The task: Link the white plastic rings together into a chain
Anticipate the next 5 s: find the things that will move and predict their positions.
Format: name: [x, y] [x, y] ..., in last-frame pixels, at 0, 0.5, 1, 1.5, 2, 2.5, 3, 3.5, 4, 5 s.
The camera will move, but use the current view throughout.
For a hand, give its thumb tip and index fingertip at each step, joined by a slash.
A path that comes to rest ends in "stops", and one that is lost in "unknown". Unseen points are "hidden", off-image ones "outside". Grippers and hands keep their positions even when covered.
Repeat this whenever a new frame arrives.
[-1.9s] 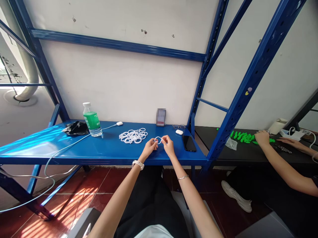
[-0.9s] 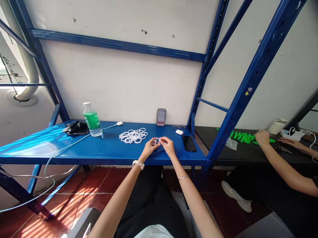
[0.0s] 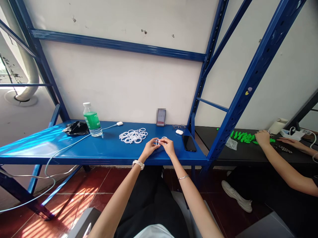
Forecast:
left hand: [161, 144]/[159, 139] [161, 144]/[159, 139] [161, 143]/[158, 139] [161, 143]/[157, 139] [160, 143]/[158, 139] [160, 143]/[158, 139] [161, 143]/[157, 139] [161, 144]/[158, 144] stops

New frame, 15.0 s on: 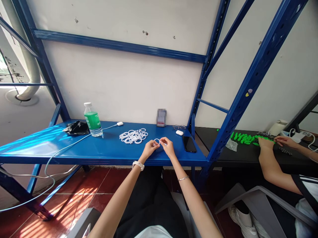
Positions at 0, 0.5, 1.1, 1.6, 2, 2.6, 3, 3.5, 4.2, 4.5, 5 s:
white plastic ring: [157, 141] [158, 141] [158, 142] [157, 143] [158, 142] [163, 140] [165, 143] [162, 144] hidden hidden hidden
white plastic ring: hidden hidden hidden hidden hidden hidden hidden [130, 137] [156, 142] [158, 145] [160, 143]
left hand: [161, 144]/[158, 146] [160, 142]/[159, 144] [157, 139]/[156, 146] [160, 141]/[158, 143] [162, 144]/[160, 141] [160, 143]/[159, 140] [155, 144]/[157, 142] [133, 140]/[135, 140] [158, 141]/[157, 144] [162, 141]/[159, 146] [162, 143]/[161, 147]
right hand: [160, 141]/[159, 141] [160, 140]/[159, 140] [160, 140]/[158, 139] [160, 140]/[161, 141] [161, 140]/[162, 142] [166, 138]/[166, 139] [170, 139]/[169, 138] [168, 140]/[165, 141] [159, 141]/[157, 140] [161, 140]/[157, 142] [161, 139]/[158, 142]

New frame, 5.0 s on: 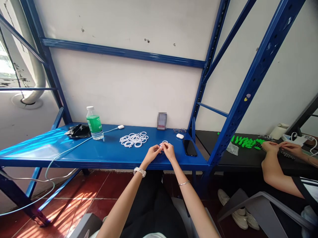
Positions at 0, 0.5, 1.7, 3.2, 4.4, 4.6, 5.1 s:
left hand: [163, 147]/[162, 151] [157, 142]/[157, 151] [162, 148]/[159, 143] stops

